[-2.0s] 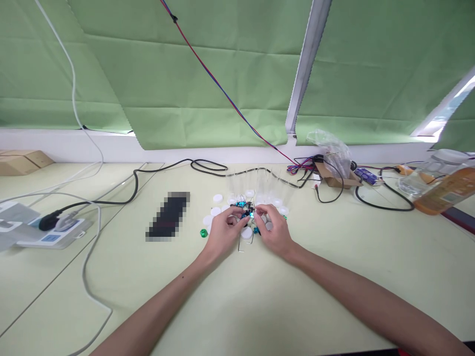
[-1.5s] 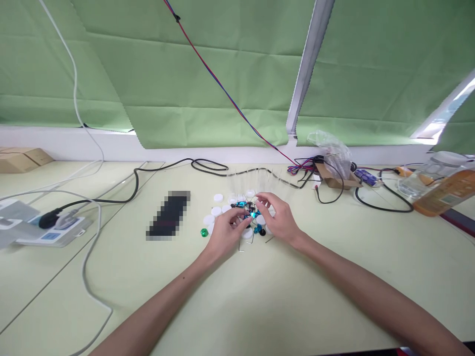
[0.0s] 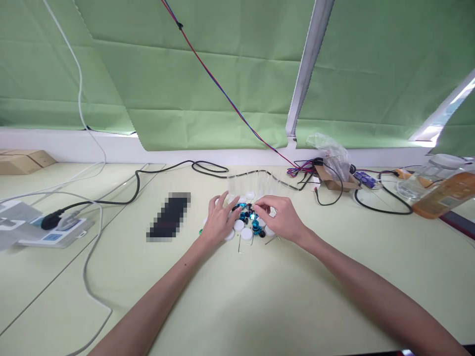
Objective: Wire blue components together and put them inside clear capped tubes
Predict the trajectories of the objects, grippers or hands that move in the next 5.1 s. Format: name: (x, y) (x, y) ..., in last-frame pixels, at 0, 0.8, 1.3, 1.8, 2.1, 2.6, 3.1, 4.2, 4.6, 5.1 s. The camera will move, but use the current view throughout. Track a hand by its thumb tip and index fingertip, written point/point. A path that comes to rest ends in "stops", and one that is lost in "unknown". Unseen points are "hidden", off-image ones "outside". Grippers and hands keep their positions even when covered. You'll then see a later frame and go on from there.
blue components on a metal wire: (251, 211) (252, 213) (259, 214) (275, 192) (269, 196) (262, 203) (255, 203) (255, 207) stops
left hand: (239, 210)/(241, 199) (234, 207)/(237, 197) (239, 214)/(239, 198) (241, 217)/(247, 200) (243, 219)/(249, 202) (245, 220)/(248, 201) (245, 219)/(246, 201) (247, 222)/(249, 204) stops
right hand: (255, 206)/(255, 216) (254, 207)/(253, 214) (261, 196)/(262, 202) (292, 170)/(290, 173) (287, 174)/(286, 177) (280, 178)/(279, 179) (275, 183)/(274, 183) (270, 187)/(272, 188) stops

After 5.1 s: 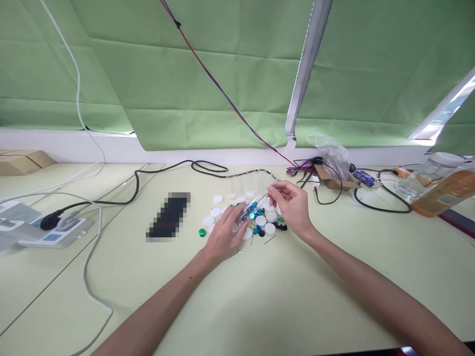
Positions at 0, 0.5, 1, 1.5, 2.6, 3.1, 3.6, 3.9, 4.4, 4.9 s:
right hand: (269, 187)/(270, 190) (270, 188)/(270, 190) (270, 188)/(271, 191) (271, 187)/(272, 190) (270, 189)/(271, 191) (270, 190)/(271, 191) (270, 190)/(269, 192) (273, 188)/(271, 191) (271, 189)/(272, 196) (272, 189)/(273, 199)

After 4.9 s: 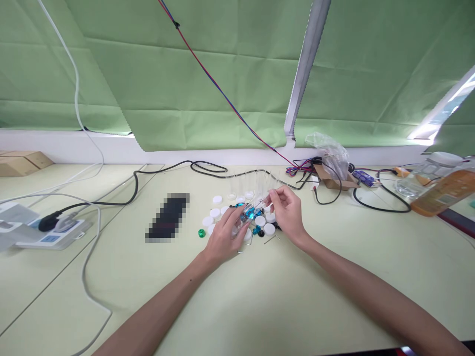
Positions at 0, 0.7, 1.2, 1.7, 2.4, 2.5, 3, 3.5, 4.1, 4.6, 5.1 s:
right hand: (272, 190)/(272, 200) (272, 192)/(270, 202) (271, 193)/(268, 202) (270, 195)/(268, 205) (268, 197)/(267, 207) (268, 197)/(267, 207) (269, 198)/(264, 206) (264, 194)/(268, 203) (265, 205)/(273, 207) (265, 210)/(274, 209) (265, 210)/(275, 210)

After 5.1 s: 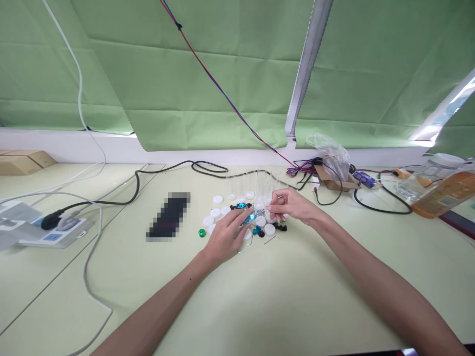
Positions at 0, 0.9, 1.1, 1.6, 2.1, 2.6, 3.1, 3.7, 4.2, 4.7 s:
clear plastic tube: (246, 220) (245, 219) (244, 218) (235, 214) (229, 215) stops
blue components on a metal wire: (248, 219) (247, 218) (245, 218) (237, 213) (230, 217) stops
bent metal pin: hidden hidden hidden (239, 245) (239, 245) (239, 245) (239, 245) (239, 245) (238, 247) (234, 256)
left hand: (247, 225)/(254, 211) (246, 225)/(253, 210) (247, 224)/(252, 208) (243, 217)/(237, 202) (238, 213)/(233, 199) (238, 212)/(230, 200) (239, 212)/(232, 203) stops
right hand: (265, 210)/(275, 210) (266, 210)/(274, 209) (265, 205)/(273, 207) (256, 214)/(261, 219) (255, 229)/(250, 223) (248, 238)/(244, 228) (246, 241)/(245, 232) (246, 242)/(243, 241) (246, 245)/(243, 253) (240, 248)/(240, 256)

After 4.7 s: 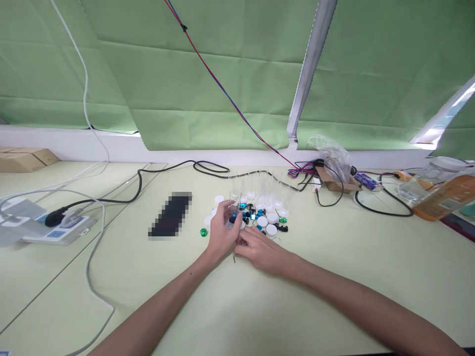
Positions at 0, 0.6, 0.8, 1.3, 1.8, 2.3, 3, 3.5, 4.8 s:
clear plastic tube: (232, 215) (233, 215) (233, 215) (228, 213) (238, 216) (241, 218) (241, 218) (241, 218) (237, 213)
bent metal pin: (235, 255) (235, 255) (234, 254) (237, 252) (252, 226) (262, 204) (251, 212) (249, 213) hidden
left hand: (242, 214)/(236, 204) (242, 215)/(236, 204) (242, 215)/(236, 204) (236, 211)/(229, 202) (243, 220)/(241, 210) (244, 223)/(246, 212) (245, 223)/(247, 213) (244, 224)/(247, 214) (243, 216)/(238, 201)
right hand: (241, 248)/(241, 256) (237, 251)/(240, 253) (236, 251)/(240, 253) (243, 248)/(238, 251) (258, 233)/(250, 229) (275, 203)/(273, 201) (262, 209)/(261, 215) (259, 209)/(259, 216) (250, 247)/(248, 238)

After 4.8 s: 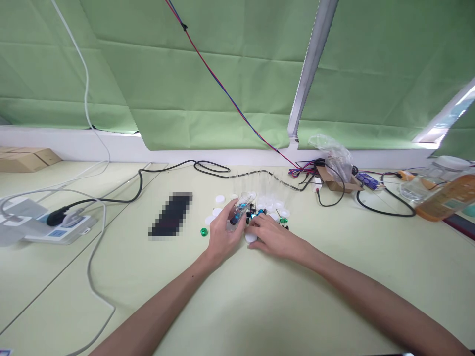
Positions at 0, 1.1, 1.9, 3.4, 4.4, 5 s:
clear plastic tube: (237, 213) (241, 213) (246, 220) (248, 223) stops
blue components on a metal wire: (236, 217) (239, 216) (243, 223) (244, 227) stops
white round cap: (251, 237) (264, 196) (264, 204) (267, 210) (265, 211) hidden
left hand: (244, 216)/(238, 201) (247, 219)/(242, 203) (252, 224)/(253, 208) (255, 230)/(256, 213) stops
right hand: (250, 247)/(248, 238) (264, 197)/(262, 196) (258, 207)/(256, 206) (260, 207)/(264, 216) (264, 207)/(264, 216) (266, 205)/(264, 215)

